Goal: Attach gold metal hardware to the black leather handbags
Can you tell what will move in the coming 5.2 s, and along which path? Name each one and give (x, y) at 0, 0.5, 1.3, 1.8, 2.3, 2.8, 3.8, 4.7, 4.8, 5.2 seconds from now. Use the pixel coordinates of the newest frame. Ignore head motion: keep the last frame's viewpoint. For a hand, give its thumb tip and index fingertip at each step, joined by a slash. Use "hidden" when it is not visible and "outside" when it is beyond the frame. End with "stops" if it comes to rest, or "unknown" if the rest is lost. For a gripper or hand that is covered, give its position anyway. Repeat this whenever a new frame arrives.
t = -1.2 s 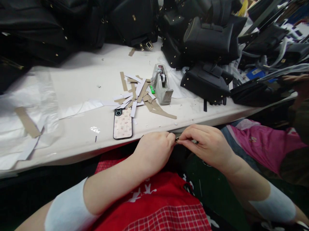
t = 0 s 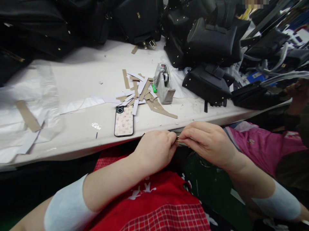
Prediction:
black leather handbag with gold clasp: (178, 157) (178, 157) (173, 158) (173, 157) (174, 157) (170, 156) (169, 158) (168, 161) (164, 160) (168, 160)
left hand: (176, 141)/(170, 145) (176, 143)/(170, 148) (177, 142)/(169, 148) (174, 141)/(168, 146) (173, 142)/(168, 147) (173, 139)/(166, 145) (175, 143)/(165, 147) (177, 147)/(166, 148) (176, 145)/(165, 146) (170, 135)/(168, 134)
right hand: (182, 138)/(182, 141) (180, 140)/(182, 141) (179, 137)/(179, 135) (176, 135)/(177, 137) (175, 134)/(177, 137) (177, 139)/(179, 142) (177, 137)/(174, 134) (185, 140)/(180, 143) (186, 143)/(183, 147) (175, 140)/(174, 142)

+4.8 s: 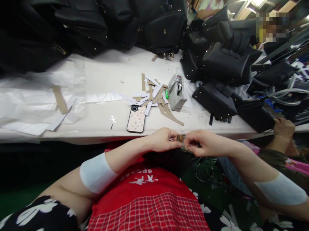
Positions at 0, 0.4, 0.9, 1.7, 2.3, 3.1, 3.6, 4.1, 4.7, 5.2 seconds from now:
black leather handbag with gold clasp: (171, 159) (174, 160) (177, 153) (175, 152) (167, 157) (166, 157) (168, 165) (169, 161) (162, 147) (165, 150)
left hand: (184, 148)/(173, 147) (178, 139)/(176, 137) (173, 137)/(174, 138) (163, 137)/(165, 137) (159, 140)/(147, 144) (151, 140)/(147, 143) (156, 145)/(152, 148) (155, 141)/(152, 145) (152, 140)/(151, 144) (157, 147)/(156, 150)
right hand: (193, 148)/(189, 150) (184, 144)/(182, 145) (187, 134)/(180, 127) (183, 134)/(181, 135) (160, 147)/(160, 145) (159, 144)/(162, 150) (158, 150)/(159, 153) (158, 145)/(156, 145) (180, 149)/(171, 145) (172, 165)/(173, 154)

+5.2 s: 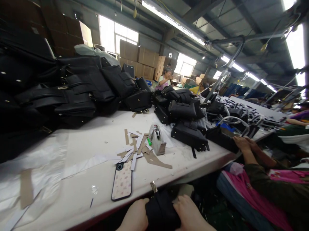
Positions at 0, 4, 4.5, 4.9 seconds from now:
black leather handbag with gold clasp: (162, 210) hidden hidden (202, 130)
black leather handbag with gold clasp: hidden (63, 104) (130, 182) outside
left hand: (152, 210)/(151, 215) (13, 75)/(25, 97) unknown

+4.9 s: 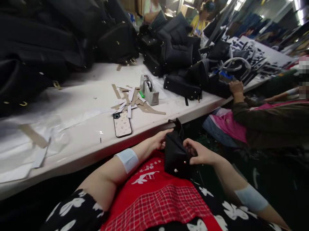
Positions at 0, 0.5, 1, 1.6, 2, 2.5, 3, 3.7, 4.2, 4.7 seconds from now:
black leather handbag with gold clasp: (177, 153) (178, 151) (174, 154) (173, 150) (167, 152) (166, 150) (166, 150) (169, 152) (169, 150) (175, 148)
right hand: (189, 165)/(186, 149) (169, 146)/(173, 149) (156, 145)/(160, 146) (161, 142)/(161, 140) (155, 144)/(156, 145) (154, 143)/(155, 145) (153, 143)/(155, 145) (156, 148)/(159, 145) (180, 163)/(171, 158) (180, 163)/(170, 159)

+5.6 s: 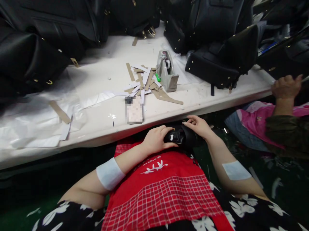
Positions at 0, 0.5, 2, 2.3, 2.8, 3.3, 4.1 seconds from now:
left hand: (178, 147)/(173, 130) (168, 138)/(169, 130) (175, 122)/(179, 124) (179, 121)/(181, 125) (176, 125)/(178, 125) (179, 126)/(182, 130) (171, 121)/(175, 126)
right hand: (184, 123)/(186, 118) (184, 124)/(187, 120) (188, 133)/(185, 134) (187, 136)/(183, 136) (189, 128)/(181, 136) (180, 134)/(179, 136) (172, 137)/(178, 145)

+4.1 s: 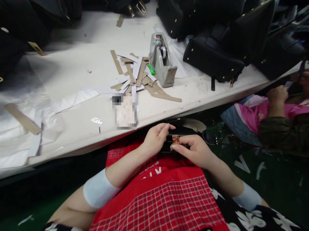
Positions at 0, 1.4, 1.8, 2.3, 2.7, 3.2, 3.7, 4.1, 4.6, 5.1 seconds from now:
black leather handbag with gold clasp: (179, 141) (178, 139) (177, 139) (177, 139) (177, 140) (180, 141) (179, 141) (180, 143) (187, 144) (191, 147)
left hand: (170, 125)/(174, 130) (175, 136)/(176, 139) (179, 134)/(179, 137) (185, 135)/(182, 131) (181, 132)/(181, 134) (178, 146)/(177, 149) (157, 129)/(153, 133) (158, 132)/(153, 127) (171, 131)/(166, 135) (171, 133)/(170, 139)
right hand: (172, 146)/(179, 155) (178, 136)/(179, 141) (179, 136)/(178, 125) (182, 134)/(181, 125) (181, 136)/(179, 129) (185, 127)/(180, 135) (189, 160)/(185, 167) (185, 171)/(189, 186) (177, 141)/(178, 142) (173, 143)/(173, 141)

